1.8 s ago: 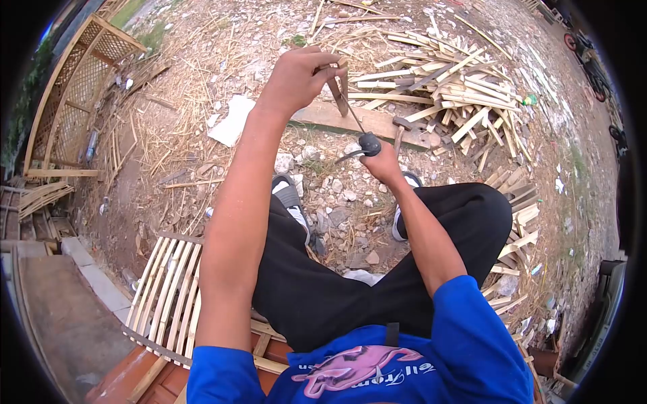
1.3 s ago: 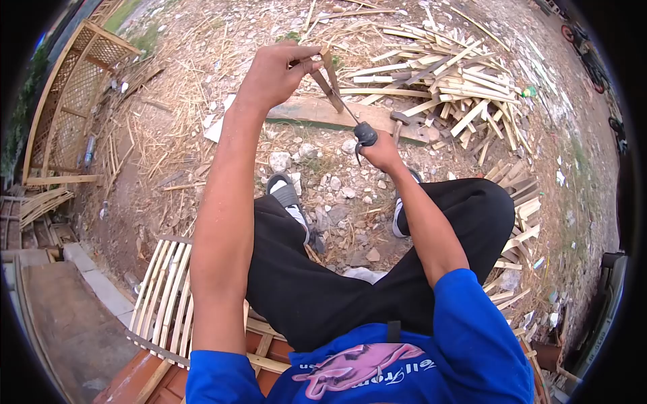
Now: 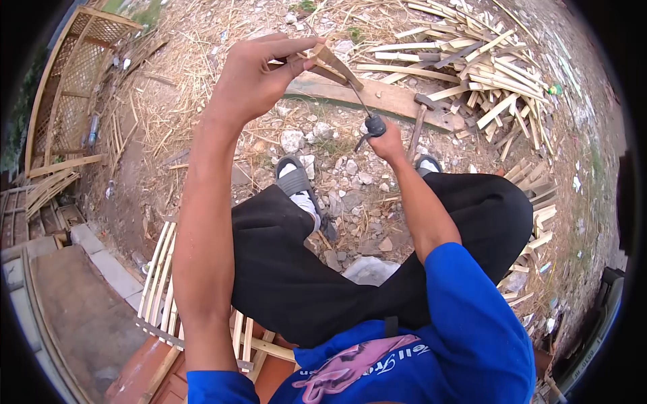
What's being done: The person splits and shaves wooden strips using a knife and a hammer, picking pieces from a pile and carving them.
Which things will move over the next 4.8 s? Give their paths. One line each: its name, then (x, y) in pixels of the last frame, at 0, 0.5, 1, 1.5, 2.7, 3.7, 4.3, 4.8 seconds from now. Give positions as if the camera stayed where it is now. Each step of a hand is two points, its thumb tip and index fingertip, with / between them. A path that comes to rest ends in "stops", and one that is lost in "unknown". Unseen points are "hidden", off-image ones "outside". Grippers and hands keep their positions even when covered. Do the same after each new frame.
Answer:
machete with black wrapped handle: (364, 105) (367, 104) (364, 110) (384, 122) (380, 133) stops
thin wooden strip: (329, 74) (330, 65) (327, 63) (332, 60) (300, 31) (407, 100) (439, 109) (501, 27)
pale narrow wooden strip: hidden hidden (359, 45) (378, 161) (363, 134) (419, 103) (446, 116) (506, 26)
left hand: (307, 64)/(321, 39) (311, 55)/(318, 30) (307, 47)/(306, 34) (308, 41)/(309, 30) (279, 24)/(273, 10) (393, 281)/(403, 271) unknown
right hand: (370, 133)/(368, 124) (367, 144)/(370, 143) (371, 148)/(375, 139) (391, 155)/(397, 152) (358, 152)/(354, 153) (398, 113)/(396, 109) (423, 118)/(420, 113) (495, 30)/(509, 42)

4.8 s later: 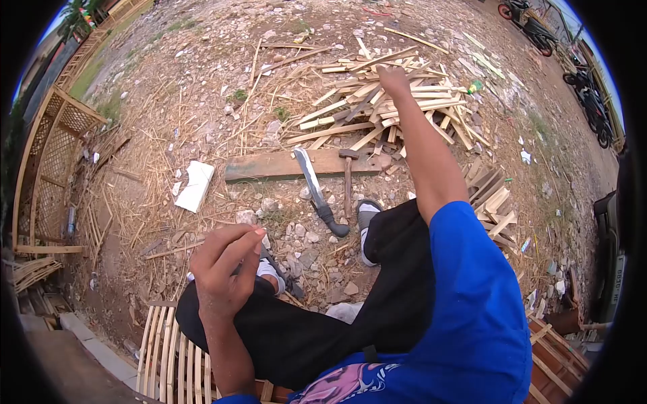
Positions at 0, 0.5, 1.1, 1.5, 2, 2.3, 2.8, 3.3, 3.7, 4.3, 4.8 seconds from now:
wide brown wooden slat: hidden hidden hidden hidden hidden hidden hidden hidden hidden (414, 101) (443, 105)
left hand: (255, 244)/(258, 232) (195, 301)/(185, 295) (205, 266)/(197, 274) (218, 267)/(210, 266) (264, 216)/(253, 199) (290, 200)/(280, 185) (298, 220)/(291, 202) (305, 218)/(302, 201) (303, 226)/(299, 206) (288, 246)/(283, 222) (288, 266)/(282, 243)
right hand: (376, 66)/(395, 69) (428, 145)/(432, 141) (393, 220)/(395, 224) (396, 206)/(394, 203) (422, 155)/(422, 161) (422, 141)/(420, 145) (415, 150)/(427, 145) (416, 143)/(422, 142) (418, 118)/(428, 118) (448, 90)/(465, 94) (481, 69)/(497, 84)

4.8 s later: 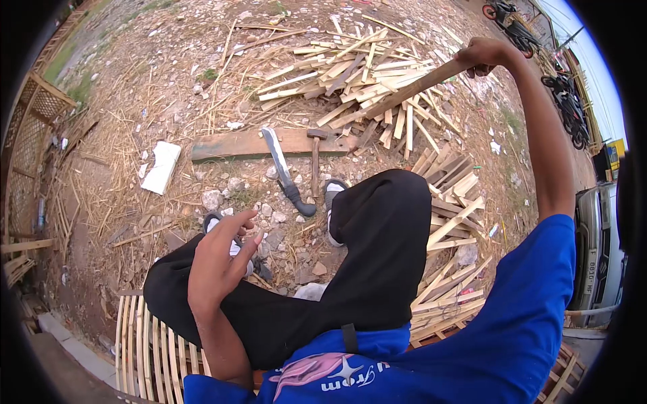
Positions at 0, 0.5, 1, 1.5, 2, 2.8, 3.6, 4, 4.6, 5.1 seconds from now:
machete with black wrapped handle: (283, 174) (283, 174) (283, 174) (283, 174) (283, 173) (276, 89) (248, 113) stops
wide brown wooden slat: (417, 87) (289, 93) (229, 135) (201, 118) (217, 111) (225, 133) (226, 123) stops
left hand: (258, 240)/(252, 214) (222, 150)/(221, 120) (228, 131)/(212, 93) (188, 92)/(184, 87) (211, 99)/(207, 91) (221, 103)/(213, 98) (221, 99)/(215, 94) stops
right hand: (458, 57)/(472, 72) (304, 65)/(333, 71) (214, 100)/(227, 88) (283, 176)/(293, 169) (284, 206)/(301, 190) (277, 160)/(280, 148) (252, 174)/(253, 159) stops

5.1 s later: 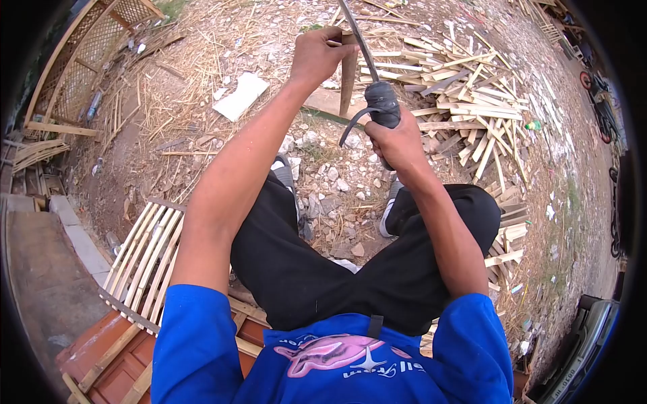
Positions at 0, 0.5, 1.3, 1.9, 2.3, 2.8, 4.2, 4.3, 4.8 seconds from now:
machete with black wrapped handle: (372, 71) (384, 67) (385, 67) (384, 67) (392, 64) (400, 53) (383, 50) (379, 49) (351, 38)
wide brown wooden slat: (349, 75) (354, 58) (357, 73) (357, 72) (359, 59) (361, 53) (355, 55) (356, 54) (358, 28)
left hand: (356, 49)/(346, 41) (363, 37)/(355, 30) (368, 59)/(359, 48) (363, 75)/(354, 62) (368, 61)/(358, 39) (370, 55)/(360, 39) (344, 30)/(331, 49) (355, 29)/(344, 46) (369, 70)/(355, 74)
right hand: (367, 125)/(372, 119) (372, 121)/(377, 113) (369, 111)/(375, 111) (372, 119)/(376, 110) (370, 117)/(382, 113) (377, 107)/(389, 107) (365, 102)/(375, 101) (355, 103)/(367, 96) (321, 83)/(336, 58)

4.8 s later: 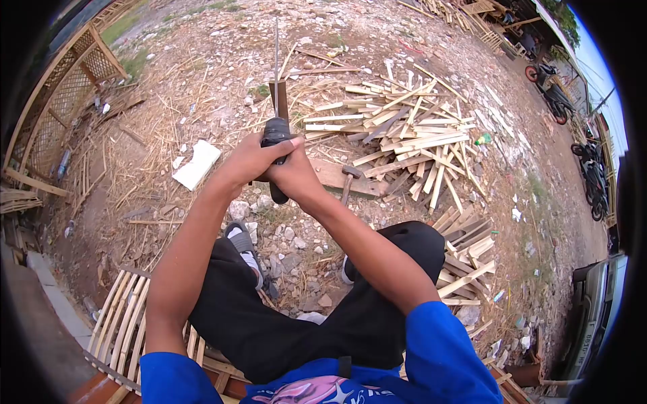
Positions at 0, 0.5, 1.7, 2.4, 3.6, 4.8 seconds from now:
machete with black wrapped handle: (276, 113) (255, 99) (260, 89) (274, 100) stops
hammer with wooden handle: (347, 187) (346, 187) (344, 164) (339, 89) (332, 79) (313, 78)
wide brown wooden slat: (281, 103) (275, 115) (277, 107) (280, 122) (275, 120) (282, 110)
left hand: (293, 143)/(285, 146) (263, 127)/(253, 132) (264, 113)/(242, 112) (274, 126)/(248, 112) (272, 128)/(251, 123) (272, 121)/(250, 113)
right hand: (253, 162)/(265, 135) (336, 212)/(340, 203) (334, 177)/(336, 178) (344, 113)/(348, 127) (340, 116)/(351, 124) (326, 104)/(339, 111)

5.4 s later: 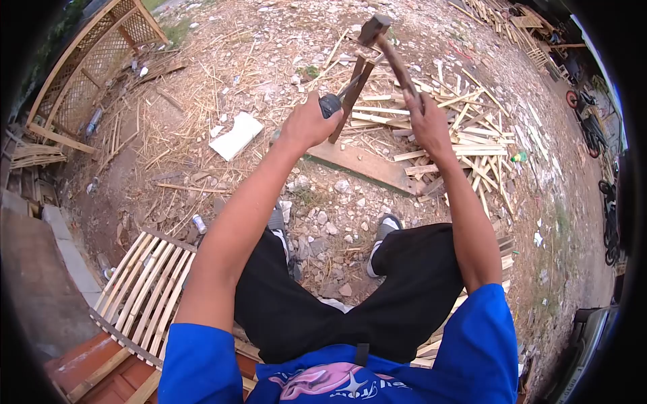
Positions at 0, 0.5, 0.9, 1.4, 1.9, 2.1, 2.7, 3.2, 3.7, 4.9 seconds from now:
machete with black wrapped handle: (341, 93) (340, 99) (352, 110) (345, 107) (332, 104) (330, 106) (318, 110) (323, 120) (351, 124) (335, 140)
hammer with wooden handle: (398, 68) (408, 79) (398, 96) (395, 89) (387, 84) (400, 65) (381, 133) (368, 157) hidden (349, 138)
wide brown wooden slat: (350, 99) (351, 100) (366, 102) (357, 94) (344, 98) (343, 99) (325, 95) (325, 93) (342, 102) (329, 113)
left hand: (338, 114)/(315, 102) (338, 119)/(316, 110) (350, 130)/(327, 121) (344, 125)/(321, 119) (331, 125)/(311, 122) (329, 126)/(308, 124) (327, 128)/(307, 130) (334, 118)/(322, 132) (340, 114)/(322, 130) (342, 94)/(335, 90)
right hand: (407, 96)/(414, 107) (416, 112)/(425, 117) (406, 123)/(415, 124) (407, 118)/(417, 124) (398, 112)/(408, 115) (397, 99)/(404, 107) (381, 144)/(387, 158) (360, 169)/(370, 161) (346, 133)/(348, 149) (328, 170)/(330, 170)

